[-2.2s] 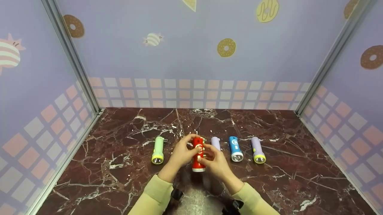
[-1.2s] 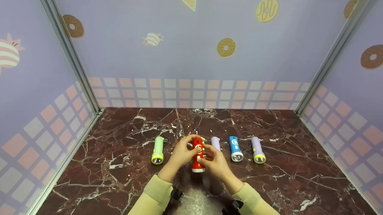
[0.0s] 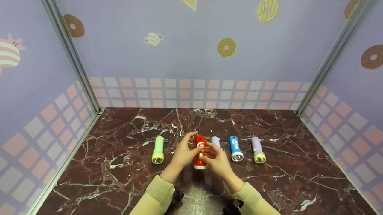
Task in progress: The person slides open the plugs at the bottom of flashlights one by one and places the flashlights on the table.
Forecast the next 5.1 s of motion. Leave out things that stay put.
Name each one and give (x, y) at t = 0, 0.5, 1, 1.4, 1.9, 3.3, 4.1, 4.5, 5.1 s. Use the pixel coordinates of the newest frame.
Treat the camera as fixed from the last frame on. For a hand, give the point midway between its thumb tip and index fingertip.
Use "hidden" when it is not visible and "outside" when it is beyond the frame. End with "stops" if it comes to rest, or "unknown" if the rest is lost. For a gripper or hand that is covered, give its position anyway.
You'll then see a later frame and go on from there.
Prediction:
red flashlight: (200, 152) (203, 150) (202, 151) (201, 150) (198, 147) (185, 144) (177, 145) (175, 147) (174, 150)
left hand: (198, 138) (200, 139) (199, 139) (198, 138) (194, 136) (182, 134) (173, 135) (171, 137) (170, 144)
right hand: (200, 147) (203, 145) (202, 145) (202, 144) (203, 143) (188, 144) (178, 145) (176, 146) (174, 149)

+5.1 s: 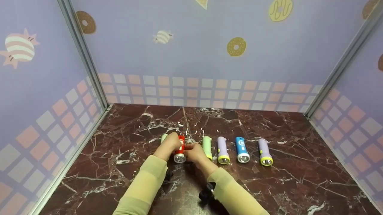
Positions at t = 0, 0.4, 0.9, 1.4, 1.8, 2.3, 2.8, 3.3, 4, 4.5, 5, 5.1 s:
right hand: (180, 148) (180, 148) (181, 147) (180, 148) (182, 145) (186, 140) (193, 137) (201, 137) (205, 140) stops

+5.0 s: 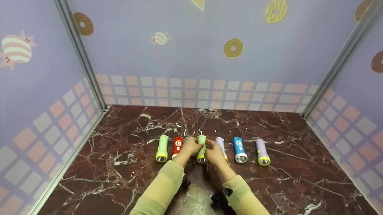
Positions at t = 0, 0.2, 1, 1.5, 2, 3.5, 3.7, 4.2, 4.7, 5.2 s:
green flashlight with yellow rim: (202, 149) (201, 147) (203, 145) (208, 148) (210, 150) (210, 153) stops
left hand: (200, 143) (199, 141) (199, 136) (203, 138) (205, 141) (206, 139) (206, 139) (207, 141) stops

